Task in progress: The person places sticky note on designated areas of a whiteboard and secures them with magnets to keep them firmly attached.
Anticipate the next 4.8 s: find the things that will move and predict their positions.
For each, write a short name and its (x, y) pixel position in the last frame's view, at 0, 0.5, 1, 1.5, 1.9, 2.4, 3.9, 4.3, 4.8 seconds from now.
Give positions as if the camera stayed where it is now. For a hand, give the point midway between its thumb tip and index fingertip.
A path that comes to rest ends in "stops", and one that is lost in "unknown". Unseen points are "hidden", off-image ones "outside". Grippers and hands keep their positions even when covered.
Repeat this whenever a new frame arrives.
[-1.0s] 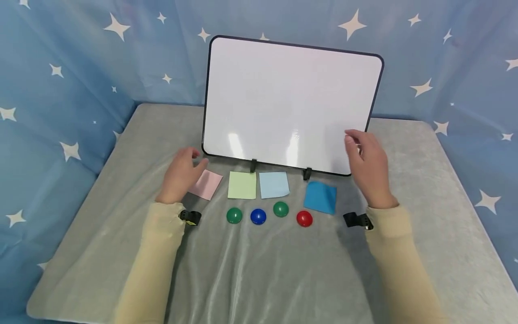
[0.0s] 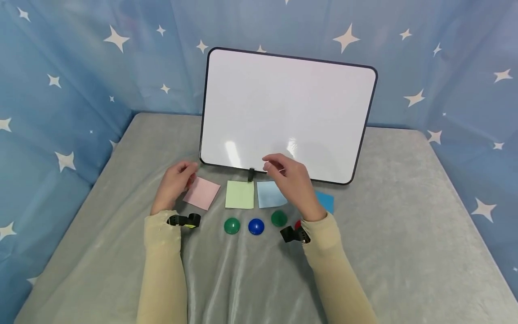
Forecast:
pink sticky note: (202, 193) (202, 193) (202, 193) (202, 193) (202, 193) (204, 193) (201, 181) (204, 178) (210, 172)
left hand: (202, 168) (192, 175) (196, 178) (197, 179) (199, 181) (201, 183) (196, 173) (198, 169) (204, 163)
right hand: (271, 164) (253, 178) (245, 190) (235, 208) (231, 218) (235, 228) (233, 228) (232, 224) (234, 219)

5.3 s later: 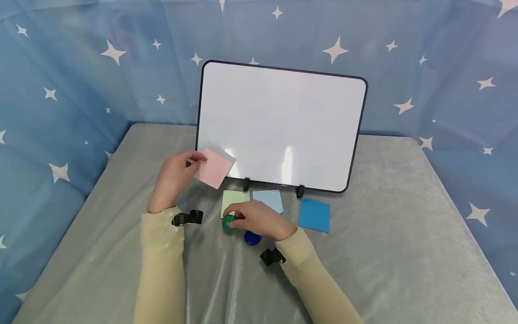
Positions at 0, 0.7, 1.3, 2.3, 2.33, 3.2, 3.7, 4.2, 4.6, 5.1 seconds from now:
pink sticky note: (214, 168) (220, 154) (222, 145) (222, 136) (222, 136) (221, 124) (219, 121) (219, 121) (215, 123) (215, 125)
green round magnet: (229, 223) (236, 207) (236, 205) (243, 178) (243, 177) (251, 150) (247, 137) (242, 124) (234, 119) (225, 116)
left hand: (206, 161) (213, 147) (214, 139) (217, 134) (217, 134) (220, 132) (222, 135) (224, 138) stops
right hand: (233, 223) (240, 207) (241, 203) (250, 177) (250, 176) (258, 149) (254, 135) (250, 122) (243, 117) (233, 115)

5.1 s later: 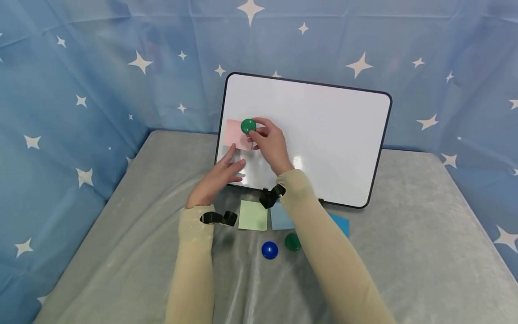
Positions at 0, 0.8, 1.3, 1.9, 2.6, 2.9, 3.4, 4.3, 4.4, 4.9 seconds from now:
green round magnet: (248, 127) (241, 122) stops
left hand: (246, 152) (246, 150) (244, 150) (245, 150) (245, 152) (245, 153) (245, 153) (243, 150) (246, 151) (260, 162)
right hand: (257, 125) (250, 121) (248, 120) (249, 120) (249, 122) (248, 122) (249, 122) (252, 127) (254, 129) (266, 140)

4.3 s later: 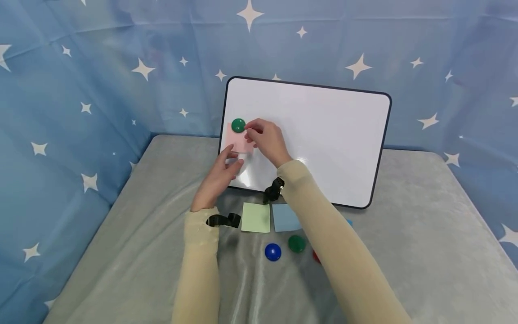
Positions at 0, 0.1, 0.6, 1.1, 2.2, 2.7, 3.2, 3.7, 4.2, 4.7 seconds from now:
left hand: (244, 152) (246, 153) (261, 164) (267, 172) (265, 182) (260, 190) (257, 198) (257, 198) (259, 201) (259, 203)
right hand: (253, 129) (254, 131) (267, 142) (278, 151) (296, 189) (295, 199) (289, 212) (280, 229) (279, 236) (277, 244)

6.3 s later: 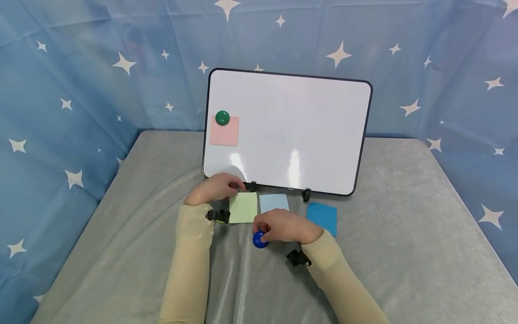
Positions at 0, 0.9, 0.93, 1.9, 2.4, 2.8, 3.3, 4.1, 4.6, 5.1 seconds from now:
light green sticky note: (243, 207) (243, 207) (243, 207) (251, 196) (252, 186) (255, 178) (255, 170) (251, 151) (254, 146) (256, 142)
blue round magnet: (261, 239) (261, 238) (261, 238) (262, 233) (265, 219) (269, 210) (270, 201) (275, 184) (277, 180) (280, 170)
left hand: (245, 193) (247, 192) (247, 192) (250, 186) (251, 175) (251, 170) (248, 165) (243, 153) (249, 150) (251, 148)
right hand: (265, 238) (266, 237) (266, 237) (267, 232) (272, 218) (276, 208) (278, 199) (284, 182) (287, 179) (291, 168)

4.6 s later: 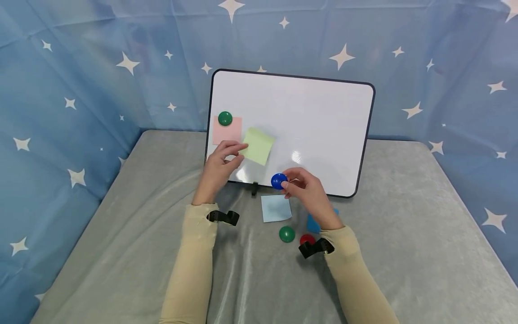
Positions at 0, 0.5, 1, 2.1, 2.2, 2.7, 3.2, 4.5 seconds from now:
light green sticky note: (257, 147) (259, 142) (256, 137) stops
blue round magnet: (279, 181) (282, 171) (280, 164) (275, 142) (274, 140) (265, 127) (260, 121) (257, 118)
right hand: (290, 179) (293, 169) (291, 162) (286, 139) (285, 137) (275, 124) (269, 118) (266, 115)

